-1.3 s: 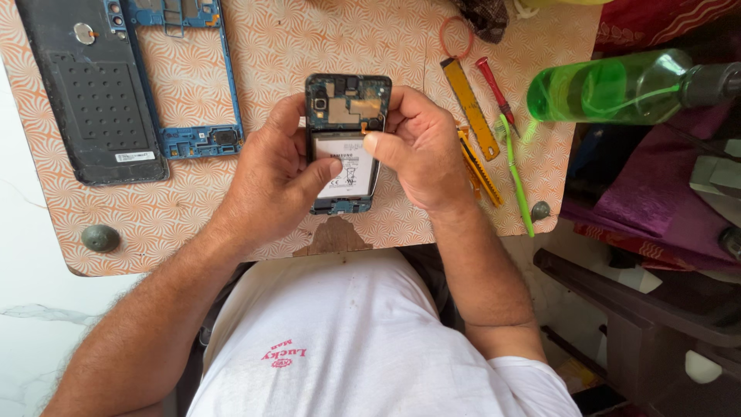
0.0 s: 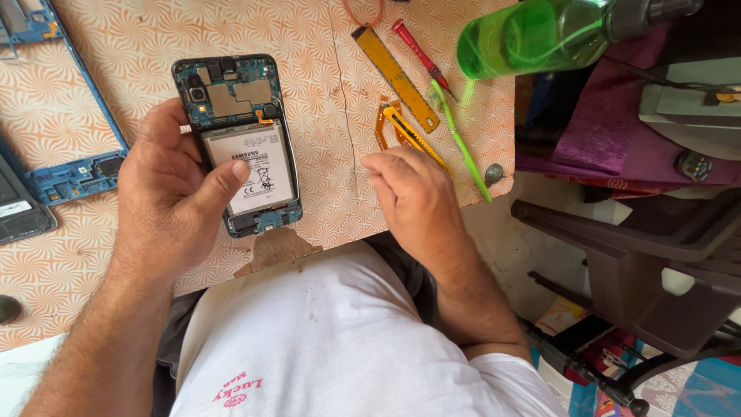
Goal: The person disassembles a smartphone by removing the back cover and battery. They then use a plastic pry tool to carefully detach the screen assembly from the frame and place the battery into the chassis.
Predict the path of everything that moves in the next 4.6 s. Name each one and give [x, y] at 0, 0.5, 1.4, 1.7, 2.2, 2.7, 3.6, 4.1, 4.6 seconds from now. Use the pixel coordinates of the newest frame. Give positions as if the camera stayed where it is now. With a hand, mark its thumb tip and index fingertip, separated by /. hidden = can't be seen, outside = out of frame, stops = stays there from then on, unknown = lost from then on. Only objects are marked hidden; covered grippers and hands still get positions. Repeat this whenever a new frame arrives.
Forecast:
opened Samsung smartphone with exposed battery: [240, 146] [240, 147] [251, 147] [246, 141] [244, 142] [246, 140] [256, 144] [250, 139] [250, 138]
orange flex ribbon cable: [380, 130] [380, 130] [357, 162] [362, 146] [362, 151] [369, 166] [336, 139] [344, 200] [284, 163]
left hand: [246, 166]/[219, 102] [246, 168]/[222, 105] [246, 168]/[214, 98] [250, 170]/[215, 96] [247, 168]/[214, 96] [251, 162]/[214, 95] [252, 185]/[200, 81] [259, 183]/[208, 86] [256, 183]/[218, 97]
right hand: [369, 175]/[371, 160] [387, 158]/[398, 123] [363, 179]/[364, 151] [380, 185]/[375, 157] [377, 197]/[377, 164] [377, 238]/[387, 199] [374, 181]/[381, 159] [332, 196]/[331, 182] [315, 202]/[312, 189]

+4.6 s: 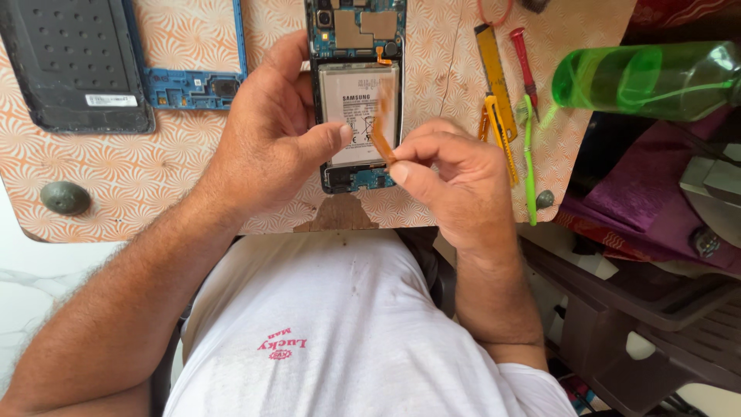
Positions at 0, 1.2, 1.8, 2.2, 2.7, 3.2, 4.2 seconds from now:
orange flex ribbon cable: [379, 125] [362, 101] [347, 104] [347, 105] [339, 106] stops
left hand: [346, 136]/[342, 39] [338, 130]/[297, 9] [337, 126]/outside [344, 129]/[344, 46] [354, 125]/[343, 52] [350, 126]/[354, 63] [350, 124]/[353, 59]
right hand: [394, 173]/[396, 159] [384, 157]/[387, 136] [381, 156]/[397, 118] [379, 156]/[393, 119] [375, 163]/[378, 142] [377, 158]/[377, 139] [372, 164]/[378, 143]

